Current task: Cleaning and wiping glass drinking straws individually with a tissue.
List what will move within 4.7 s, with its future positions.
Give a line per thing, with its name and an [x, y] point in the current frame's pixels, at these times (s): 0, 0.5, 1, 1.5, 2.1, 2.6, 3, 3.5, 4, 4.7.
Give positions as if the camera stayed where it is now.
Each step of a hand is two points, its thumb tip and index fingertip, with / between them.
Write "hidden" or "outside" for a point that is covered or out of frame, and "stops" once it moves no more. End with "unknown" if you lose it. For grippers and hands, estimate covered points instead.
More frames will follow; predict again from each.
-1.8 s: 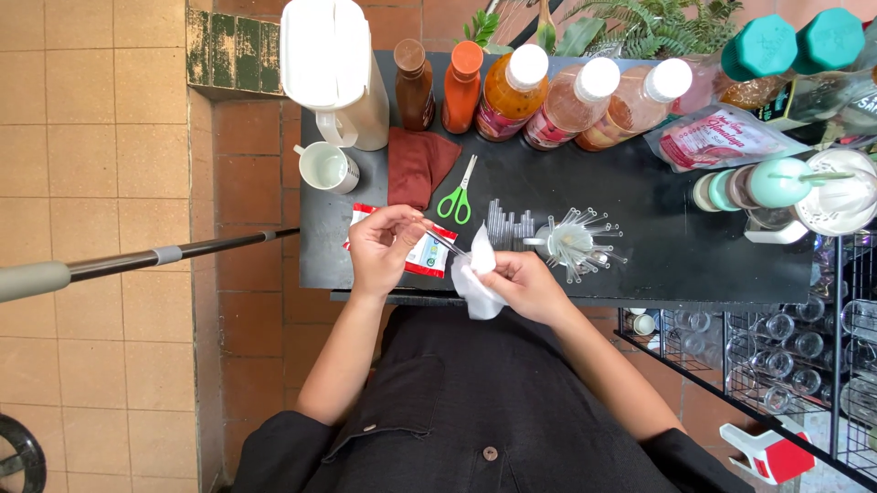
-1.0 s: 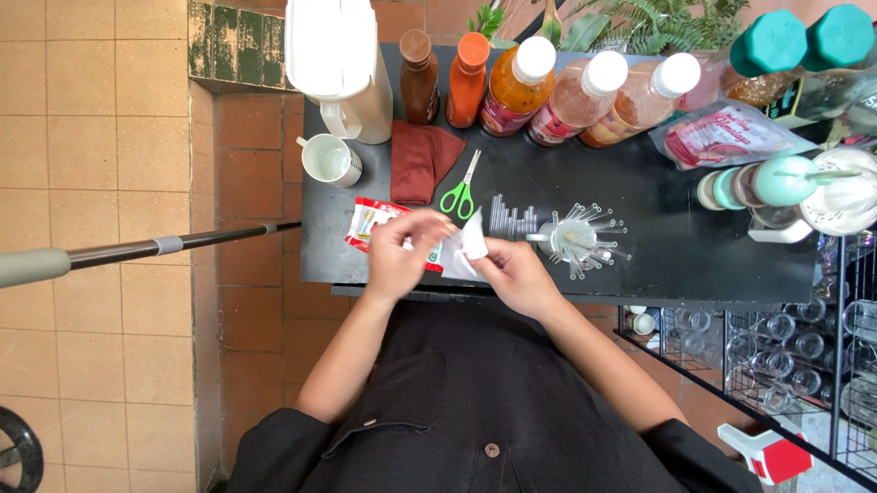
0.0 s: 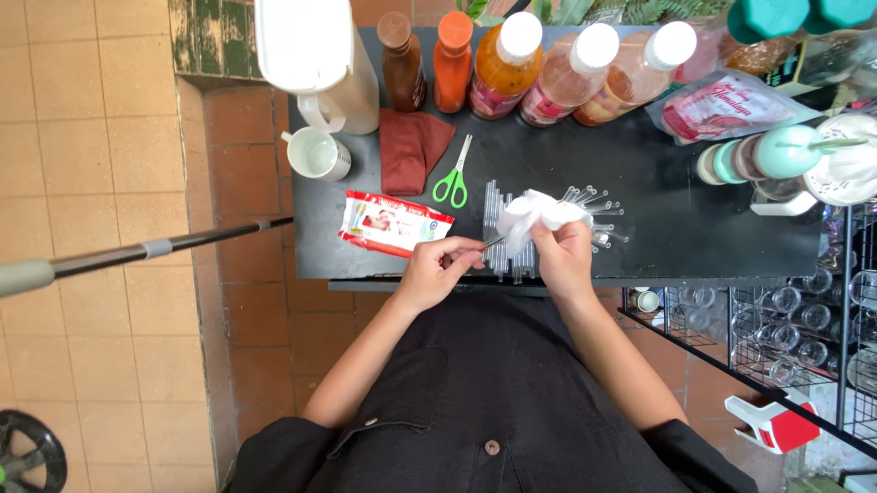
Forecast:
white tissue: [534, 216] [534, 223] [599, 202] [542, 223] [545, 220] [496, 266] [537, 275] [596, 269] [606, 254] [687, 253]
glass straw: [499, 240] [550, 218] [552, 225] [573, 219] [556, 216] [477, 212] [479, 210] hidden hidden hidden
left hand: [475, 253]/[482, 247] [513, 242]/[515, 234] [518, 247]/[525, 236] [522, 243]/[520, 230] [513, 241]/[520, 243] [480, 207]/[488, 208] [489, 208]/[479, 172] [505, 194]/[488, 182] [573, 231]/[571, 229] [589, 186]/[589, 172]
right hand: [531, 220]/[522, 212] [527, 237]/[520, 230] [601, 204]/[591, 196] [542, 238]/[534, 230] [553, 232]/[540, 220] [504, 267]/[498, 266] [548, 285]/[543, 282] [631, 271]/[602, 254] [654, 262]/[611, 232] [700, 288]/[712, 226]

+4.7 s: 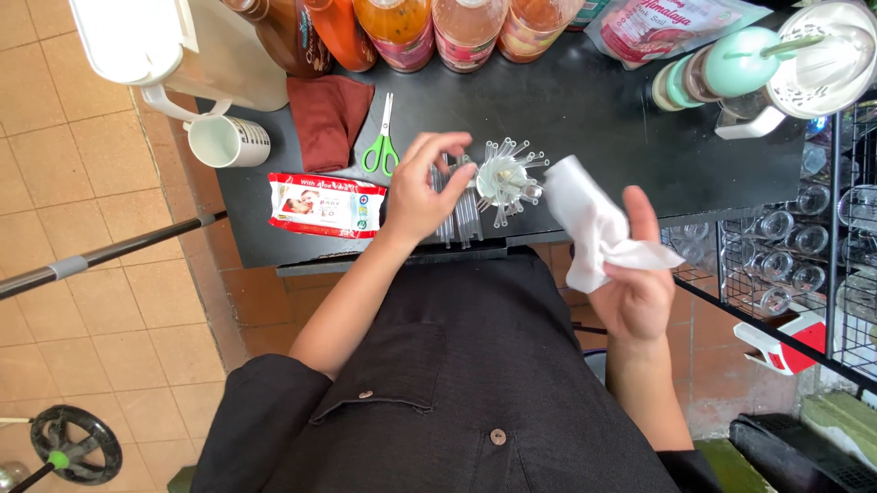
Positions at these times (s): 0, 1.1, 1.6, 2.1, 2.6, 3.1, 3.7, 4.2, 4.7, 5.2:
white tissue: [595, 227] [405, 273] [376, 254] [366, 272] [375, 262] [389, 257] [385, 263] [388, 274] [383, 260] [386, 274]
glass straw: [456, 178] [395, 236] [359, 237] [332, 247] [351, 242] [372, 246] [372, 246] [348, 244] [376, 236] [354, 239]
left hand: [472, 167]/[473, 149] [389, 232]/[383, 221] [351, 232]/[349, 223] [304, 232]/[306, 222] [322, 236]/[328, 228] [353, 252]/[354, 242] [353, 249]/[353, 239] [311, 233]/[317, 223] [364, 237]/[362, 228] [327, 228]/[319, 220]
right hand: [608, 267]/[623, 191] [411, 246]/[405, 242] [380, 254]/[369, 238] [373, 279]/[364, 264] [382, 260]/[376, 240] [391, 259]/[385, 240] [384, 263]/[374, 250] [398, 275]/[383, 254] [384, 252]/[377, 240] [383, 271]/[372, 257]

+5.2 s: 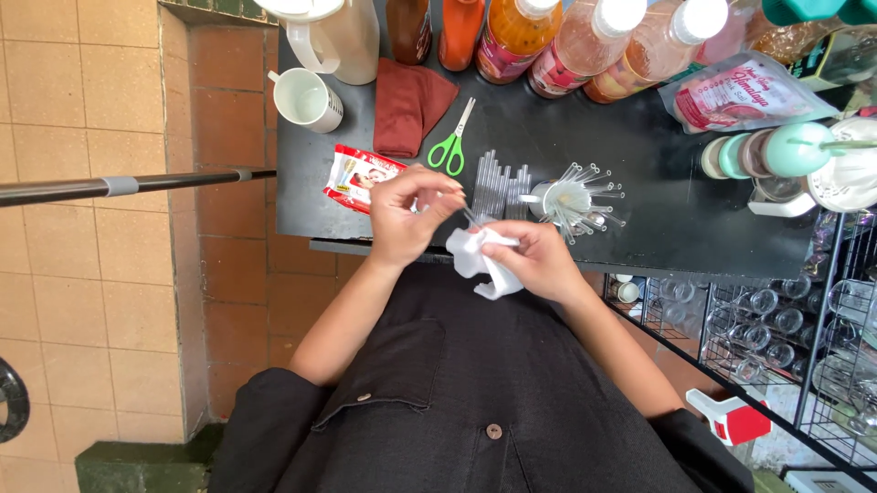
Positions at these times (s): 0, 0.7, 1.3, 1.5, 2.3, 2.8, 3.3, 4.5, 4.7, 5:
white tissue: [482, 259] [508, 216] [493, 213] [510, 198] [571, 181] [550, 186] [566, 176] [575, 246] [616, 249] [678, 255]
glass straw: [470, 216] [519, 214] [499, 214] [508, 207] [522, 215] [522, 210] [520, 211] [466, 193] [468, 194] hidden
left hand: [459, 197]/[452, 188] [472, 226]/[486, 237] [471, 240]/[473, 227] [470, 237]/[473, 226] [472, 228]/[490, 226] [489, 236]/[492, 221] [488, 238]/[491, 226] [480, 178]/[470, 155] [479, 175]/[469, 149] [524, 164]/[521, 147]
right hand: [482, 254]/[470, 240] [532, 207]/[530, 191] [501, 214]/[504, 187] [509, 203]/[517, 173] [583, 182]/[613, 135] [558, 193]/[597, 146] [577, 178]/[605, 134] [582, 265]/[604, 226] [644, 263]/[652, 233] [737, 263]/[695, 228]

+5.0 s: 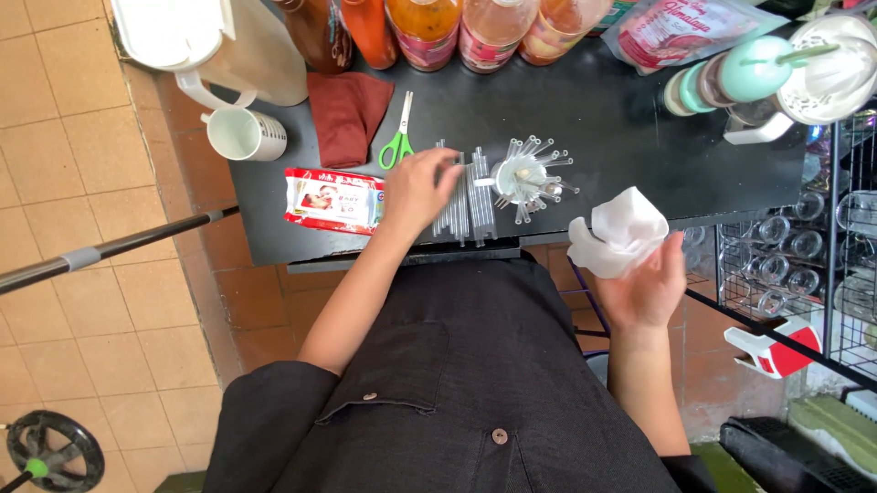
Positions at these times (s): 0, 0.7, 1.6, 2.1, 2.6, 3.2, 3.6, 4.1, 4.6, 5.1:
white tissue: [618, 233] [596, 205] [401, 257] [405, 254] [407, 265] [399, 254] [411, 266] [441, 202] [477, 176] [384, 217]
glass straw: hidden [460, 191] [402, 221] [397, 230] [383, 225] [388, 229] [417, 231] [466, 187] [448, 212] [429, 191]
left hand: [452, 165]/[444, 149] [460, 171]/[456, 158] [393, 225]/[392, 211] [363, 220]/[366, 209] [357, 220]/[358, 210] [363, 220]/[365, 210] [400, 231]/[402, 217] [431, 237]/[448, 243] [426, 242]/[426, 227] [382, 224]/[376, 224]
right hand: [678, 233]/[632, 201] [629, 199]/[613, 187] [416, 239]/[405, 220] [417, 246]/[401, 229] [424, 243]/[408, 225] [412, 248]/[401, 216] [420, 244]/[409, 228] [461, 197]/[457, 186] [490, 165]/[480, 159] [399, 211]/[398, 207]

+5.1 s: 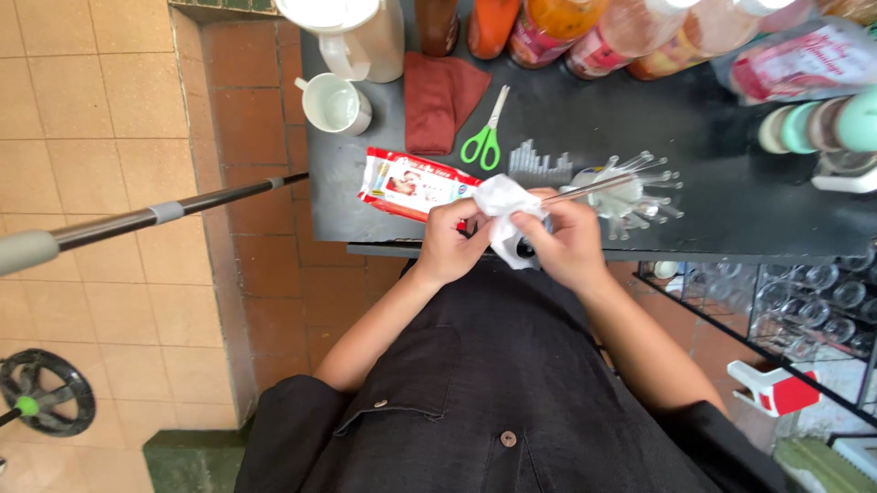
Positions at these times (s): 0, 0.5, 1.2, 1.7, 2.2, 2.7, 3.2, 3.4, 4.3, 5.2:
white tissue: [507, 216] [575, 174] [574, 191] [610, 173] [651, 164] [533, 233] [540, 252] [569, 282] [736, 261] [554, 243]
glass straw: [559, 197] [537, 197] [605, 179] [587, 189] [584, 195] [528, 221] [521, 200] [521, 179] hidden hidden
left hand: [498, 221]/[492, 221] [498, 224]/[502, 210] [541, 203]/[545, 197] [542, 215]/[549, 217] [542, 223]/[533, 215] [522, 235]/[521, 224] [511, 176]/[515, 168] [512, 153]/[518, 148] [563, 157]/[553, 133] [597, 208]/[599, 185]
right hand: [525, 212]/[522, 208] [584, 176]/[582, 166] [587, 185]/[585, 180] [613, 174]/[611, 167] [653, 158]/[650, 140] [540, 229]/[535, 217] [544, 250]/[532, 241] [581, 267]/[566, 262] [776, 266]/[737, 228] [571, 235]/[556, 213]

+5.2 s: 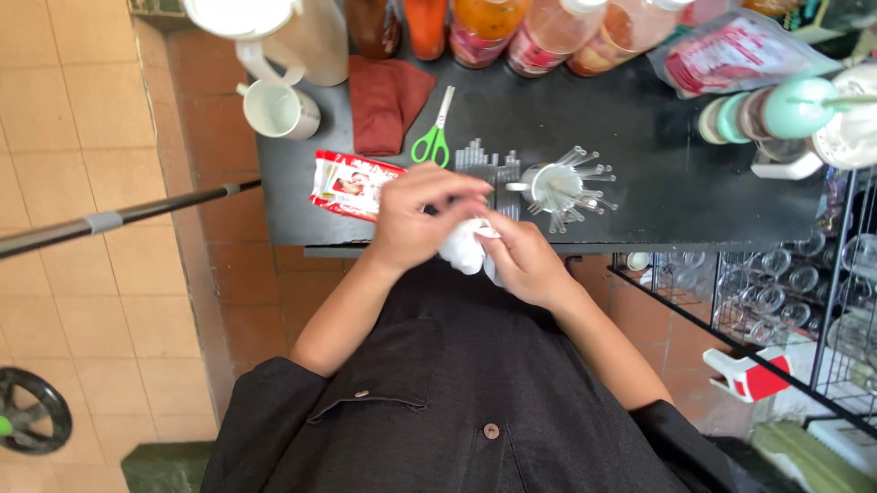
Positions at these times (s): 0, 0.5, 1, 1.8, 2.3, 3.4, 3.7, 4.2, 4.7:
white tissue: [469, 245] [430, 260] [448, 204] [468, 187] [534, 162] [447, 244] [436, 247] [433, 247] [456, 250]
glass straw: [482, 212] [423, 220] [443, 196] [493, 183] [483, 198] [424, 209] [411, 213] [433, 222] [420, 210]
left hand: [486, 212]/[485, 189] [420, 209]/[420, 189] [397, 175]/[416, 168] [446, 225]/[443, 213] [450, 226]/[446, 219] [387, 204]/[404, 191] [369, 194]/[377, 176] [426, 219]/[423, 210] [380, 186]/[387, 176]
right hand: [484, 237]/[470, 216] [441, 243]/[431, 246] [458, 203]/[447, 195] [476, 196]/[470, 187] [552, 158]/[543, 153] [449, 229]/[442, 232] [444, 247]/[433, 235] [433, 232]/[424, 223] [458, 235]/[445, 241]

